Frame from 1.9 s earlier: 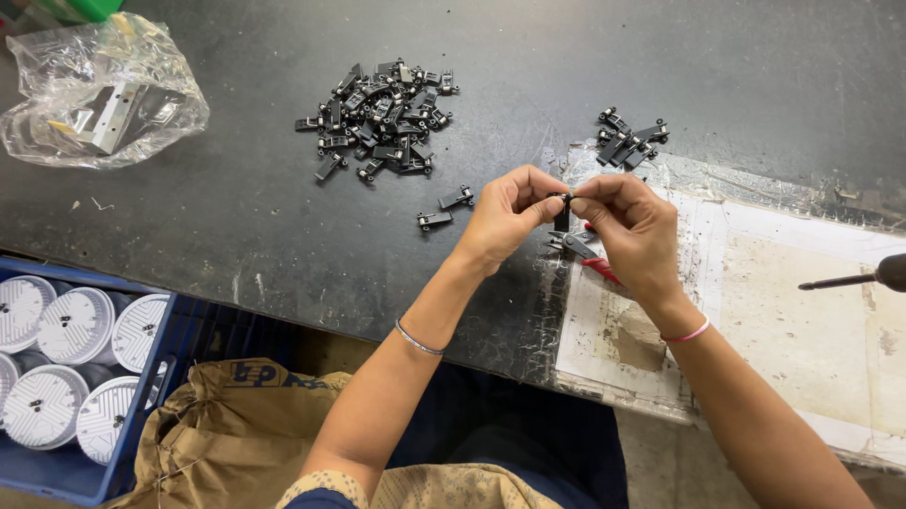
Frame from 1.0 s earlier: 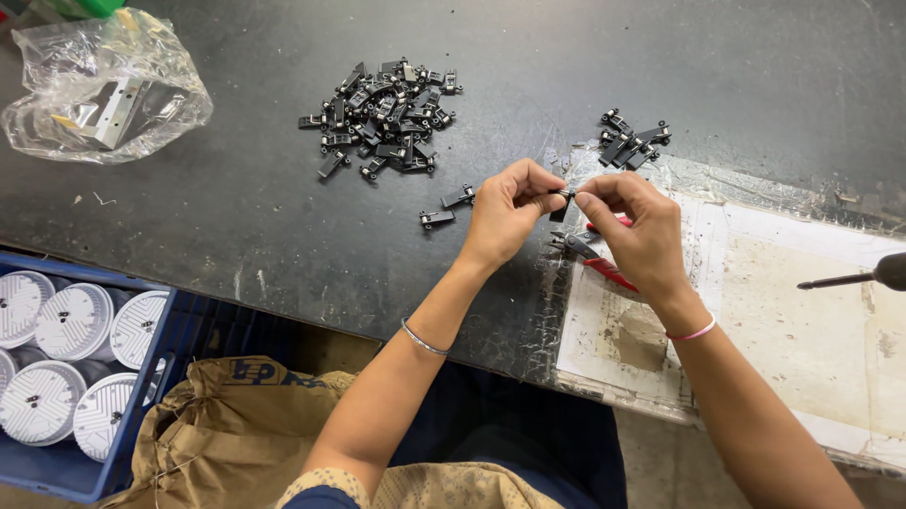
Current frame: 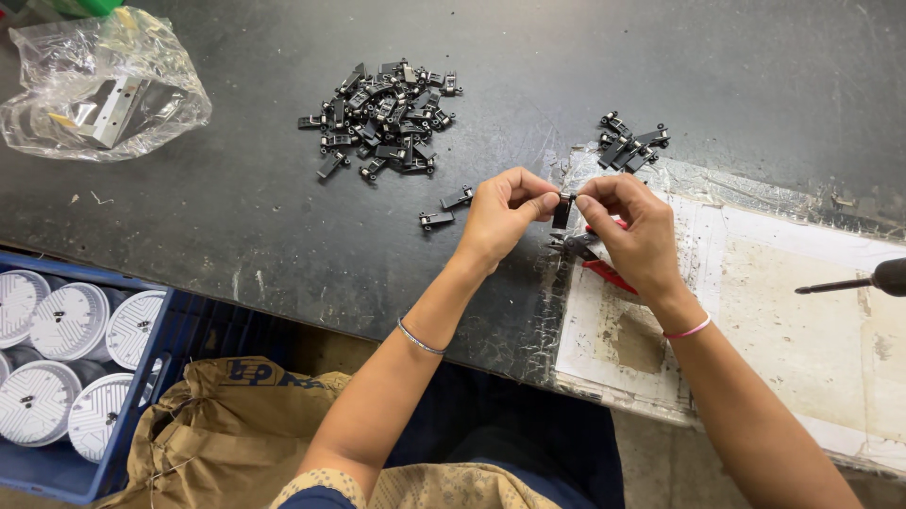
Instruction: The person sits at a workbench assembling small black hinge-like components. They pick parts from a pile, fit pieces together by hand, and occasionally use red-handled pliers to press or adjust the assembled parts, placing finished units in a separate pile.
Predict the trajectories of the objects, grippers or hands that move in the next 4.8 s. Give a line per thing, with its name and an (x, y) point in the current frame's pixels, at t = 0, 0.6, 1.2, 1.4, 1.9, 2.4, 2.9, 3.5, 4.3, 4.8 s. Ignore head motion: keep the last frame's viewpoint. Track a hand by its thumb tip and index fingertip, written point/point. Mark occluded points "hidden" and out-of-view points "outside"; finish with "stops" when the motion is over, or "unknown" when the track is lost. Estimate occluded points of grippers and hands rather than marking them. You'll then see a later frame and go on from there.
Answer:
red-handled pliers: (593, 257) (593, 257) (593, 257) (593, 257) (593, 257) (593, 257) (593, 257) (593, 257) (624, 197) (574, 207)
black hinge component: (562, 211) (641, 172) stops
black hinge component: (457, 199) (457, 199) (454, 195) (493, 180) (542, 212) (544, 207) (511, 183) (510, 193) (496, 191) (496, 191)
tiny black pin: hidden hidden hidden hidden hidden (557, 202) (576, 188) (552, 182) (542, 170) (542, 176)
left hand: (554, 195)/(551, 193) (423, 139)/(420, 137) (466, 205)/(457, 186) (502, 183)/(492, 166) (547, 205)/(550, 191) (548, 202)/(550, 189) (514, 169)/(513, 160) (544, 185)/(548, 179) (533, 178)/(537, 172) (536, 181)/(540, 175)
right hand: (582, 199)/(583, 197) (673, 143)/(675, 136) (623, 169)/(619, 164) (582, 191)/(581, 182) (559, 208)/(560, 200) (561, 203)/(558, 206) (587, 191)/(579, 196) (587, 227)/(591, 202) (612, 206)/(609, 191) (558, 210)/(577, 182)

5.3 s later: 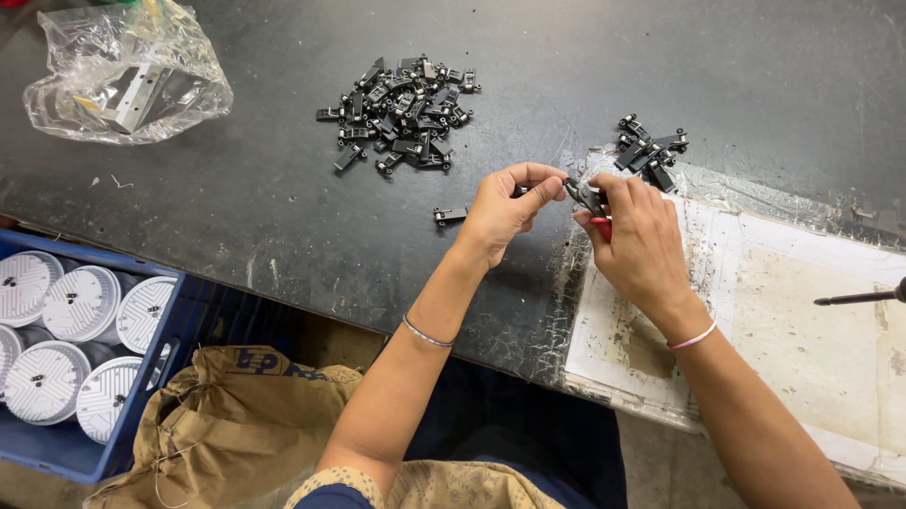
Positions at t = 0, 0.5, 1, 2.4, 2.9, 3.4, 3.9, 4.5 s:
red-handled pliers: (595, 209) (593, 214) (595, 215) (620, 245) stops
black hinge component: (518, 191) (520, 192) (520, 193) (537, 203) (542, 196) (561, 201) (571, 209) (576, 206)
tiny black pin: (565, 181) (565, 183) (566, 186) (583, 198) (608, 187) (597, 204) (593, 203) (596, 194)
left hand: (558, 183)/(563, 180) (559, 184)/(563, 183) (559, 188)/(563, 186) (581, 202)/(581, 190) (562, 204)/(558, 171) (564, 197)/(565, 166) (573, 200)/(579, 184) (574, 194)/(583, 186)
right hand: (575, 216)/(595, 184) (570, 219)/(595, 191) (568, 226)/(590, 196) (598, 209)/(597, 199) (623, 190)/(624, 187) (613, 195)/(620, 193) (613, 196)/(602, 198) (608, 197)/(602, 186)

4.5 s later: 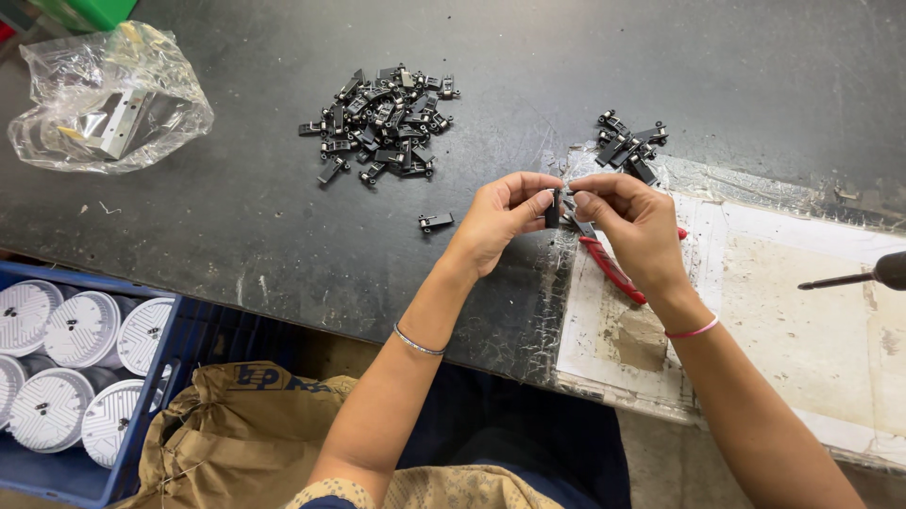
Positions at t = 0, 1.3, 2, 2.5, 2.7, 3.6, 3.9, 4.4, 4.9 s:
black hinge component: (553, 206) (552, 216) (556, 213) (561, 204) (559, 206) (633, 163) hidden hidden hidden
black hinge component: (436, 222) (436, 222) (436, 222) (436, 222) (436, 222) (436, 222) (436, 222) (439, 222) (567, 184)
left hand: (549, 195)/(558, 186) (553, 203)/(555, 196) (555, 202)/(558, 194) (545, 187)/(551, 182) (545, 189)/(547, 189) (456, 149)/(457, 145) (403, 198)/(401, 186) (438, 241)/(427, 222) (562, 200)/(570, 159)
right hand: (581, 196)/(575, 185) (573, 208)/(579, 201) (578, 201)/(573, 197) (583, 196)/(580, 196) (581, 197)/(578, 197) (692, 148)/(687, 141) (653, 163)/(647, 155) (609, 190)/(603, 180) (587, 205)/(581, 193)

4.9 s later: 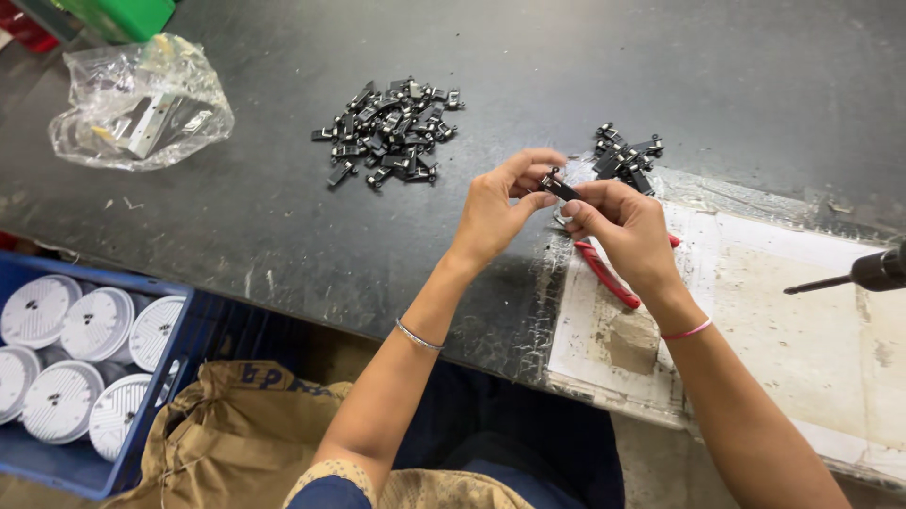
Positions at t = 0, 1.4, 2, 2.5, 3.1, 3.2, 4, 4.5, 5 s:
red-handled pliers: (595, 254) (595, 254) (595, 254) (595, 254) (595, 254) (594, 245) (579, 197) (559, 213) (558, 213)
black hinge component: (561, 188) (546, 216) (527, 201) (508, 200) (492, 193) stops
tiny black pin: hidden (551, 196) (554, 195) (556, 195) (537, 183) (534, 183) (523, 175) (523, 181) (522, 182)
left hand: (551, 199)/(558, 161) (545, 200)/(552, 191) (526, 190)/(531, 179) (543, 199)/(549, 182) (521, 177)/(521, 174) (520, 178)/(521, 173) (518, 179)/(522, 175) (519, 183)/(524, 181) (520, 185)/(524, 182)
right hand: (573, 204)/(570, 193) (558, 202)/(560, 196) (571, 192)/(571, 193) (569, 199)/(560, 201) (585, 254)/(610, 206) (583, 269)/(609, 215) (556, 205)/(576, 175) (534, 226)/(550, 183) (534, 226)/(546, 184)

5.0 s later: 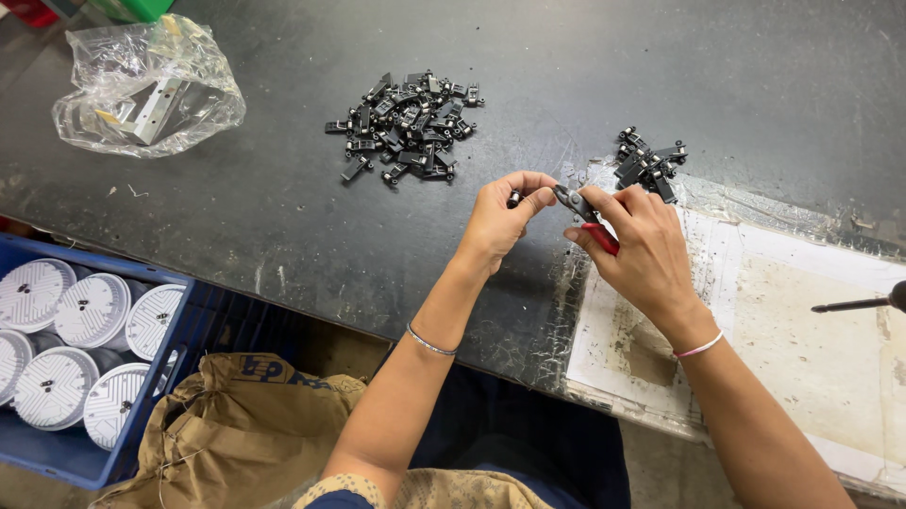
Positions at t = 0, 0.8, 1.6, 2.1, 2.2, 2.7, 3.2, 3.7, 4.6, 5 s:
red-handled pliers: (592, 222) (593, 224) (590, 224) (586, 226) (586, 226) (584, 225) (584, 227) (588, 230) (606, 254) (613, 266)
black hinge component: (514, 198) (504, 193) (513, 199) (511, 199) (511, 198) (511, 199) (511, 200) (512, 200) (517, 200) (540, 216)
tiny black pin: (553, 188) (546, 183) (554, 187) (551, 191) (552, 191) (551, 190) (551, 192) (552, 195) (563, 193) (582, 214)
left hand: (551, 191)/(555, 188) (539, 188)/(542, 185) (549, 193)/(554, 190) (549, 196)/(553, 191) (549, 196)/(552, 191) (549, 196)/(553, 191) (549, 200)/(553, 193) (549, 201)/(553, 195) (552, 194)/(560, 193) (577, 216)/(586, 220)
right hand: (568, 235)/(583, 192) (567, 227)/(583, 196) (565, 233)/(581, 196) (563, 236)/(581, 197) (563, 235)/(580, 196) (561, 237)/(577, 196) (561, 237)/(578, 201) (567, 238)/(580, 205) (577, 245)/(590, 217) (596, 220)/(592, 204)

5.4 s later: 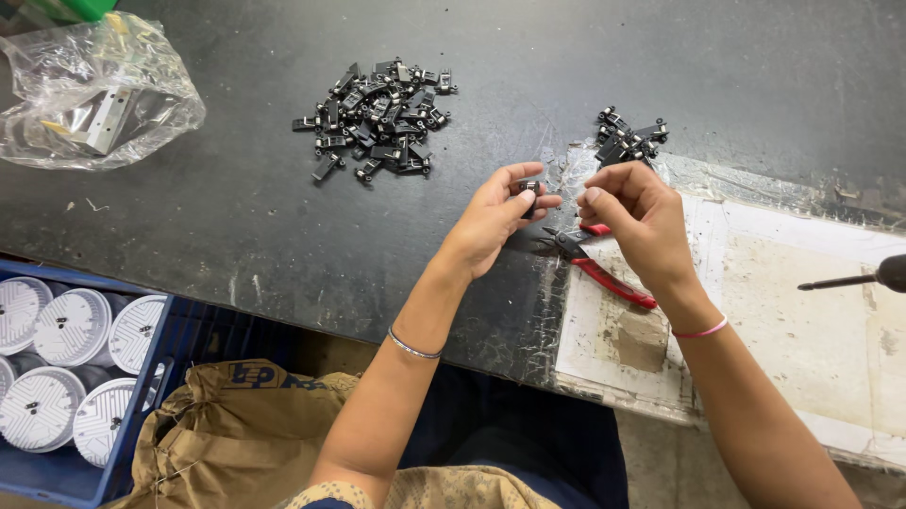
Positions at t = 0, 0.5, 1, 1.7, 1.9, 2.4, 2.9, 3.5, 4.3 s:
black hinge component: (528, 197) (550, 209) (557, 215) (555, 218) (553, 210) (551, 215) (550, 201) (629, 152) hidden
few black hinge components: hidden hidden hidden hidden hidden hidden hidden (410, 160) (484, 177)
left hand: (530, 192)/(540, 168) (551, 200)/(561, 187) (553, 203)/(563, 194) (558, 204)/(563, 195) (555, 199)/(555, 187) (555, 206)/(551, 194) (552, 193)/(540, 168) (463, 180)/(434, 142) (496, 182)/(491, 159)
right hand: (594, 191)/(591, 185) (582, 194)/(573, 183) (578, 200)/(590, 187) (575, 204)/(594, 196) (584, 198)/(589, 186) (575, 205)/(571, 202) (561, 218)/(553, 221) (638, 167)/(628, 162) (589, 200)/(579, 193)

